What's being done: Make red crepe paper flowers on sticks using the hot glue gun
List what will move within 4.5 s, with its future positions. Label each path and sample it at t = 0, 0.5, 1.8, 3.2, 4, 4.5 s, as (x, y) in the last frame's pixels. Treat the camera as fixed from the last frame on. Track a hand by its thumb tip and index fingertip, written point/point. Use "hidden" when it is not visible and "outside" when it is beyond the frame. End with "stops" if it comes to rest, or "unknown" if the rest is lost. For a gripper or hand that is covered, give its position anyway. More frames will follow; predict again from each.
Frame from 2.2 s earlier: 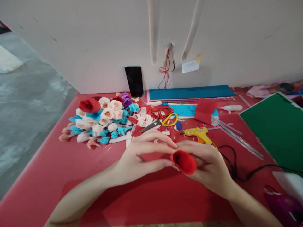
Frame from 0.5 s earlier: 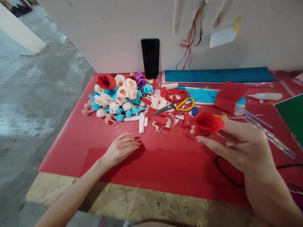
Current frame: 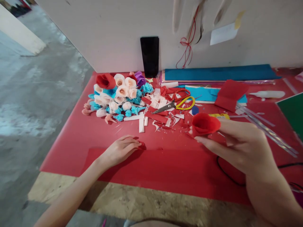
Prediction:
red crepe paper flower on a stick: (205, 125) (203, 122) (233, 141) (203, 125) (199, 117) (201, 126)
left hand: (135, 148)/(140, 147) (139, 136)/(138, 136) (199, 131)/(234, 125) (209, 133)/(224, 123) (202, 123)/(217, 116) (207, 141)/(221, 129)
right hand: (198, 136)/(202, 135) (194, 135)/(196, 133) (211, 132)/(216, 130) (202, 131)/(214, 130) (204, 136)/(201, 129) (203, 140)/(204, 134)

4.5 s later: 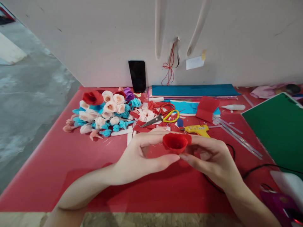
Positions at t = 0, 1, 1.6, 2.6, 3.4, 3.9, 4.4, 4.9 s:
red crepe paper flower on a stick: (176, 143) (179, 146) (180, 146) (181, 140) (180, 133) (172, 156) (179, 162) (181, 162)
left hand: (179, 157)/(188, 148) (171, 151)/(195, 147) (170, 148)/(193, 146) (169, 147)/(190, 147) (167, 141)/(180, 128) (171, 162)/(186, 140) (177, 163)/(181, 166) (179, 160)/(184, 161)
right hand: (179, 155)/(180, 149) (178, 155)/(180, 156) (177, 155)/(179, 151) (178, 153)/(179, 148) (180, 150)/(178, 147) (180, 166)/(179, 162) (186, 170)/(185, 163) (188, 166)/(186, 164)

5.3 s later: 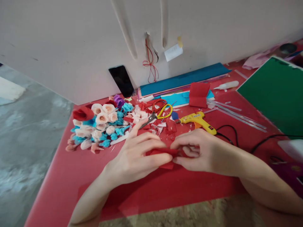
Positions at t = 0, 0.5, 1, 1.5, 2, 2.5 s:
left hand: (165, 158)/(167, 159) (162, 155)/(168, 149) (167, 163)/(172, 162) (165, 159)/(167, 160) (164, 157)/(166, 158) (157, 159)/(158, 157)
right hand: (175, 161)/(174, 158) (177, 164)/(177, 161) (176, 162)/(174, 159) (175, 160)/(174, 157) (174, 157)/(172, 154) (182, 138)/(185, 142)

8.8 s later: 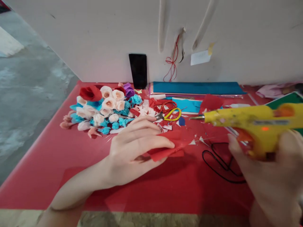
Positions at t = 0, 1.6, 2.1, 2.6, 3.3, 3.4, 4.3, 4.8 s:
red crepe paper flower on a stick: (168, 146) (177, 161) (178, 163) (178, 161) (181, 164) (180, 161) (177, 154) (175, 151)
left hand: (171, 149)/(172, 147) (176, 170)/(180, 164) (177, 169)/(181, 165) (176, 166)/(181, 165) (179, 167)/(191, 164) (182, 166)/(195, 143) (199, 174)/(186, 161) (195, 171)/(191, 159)

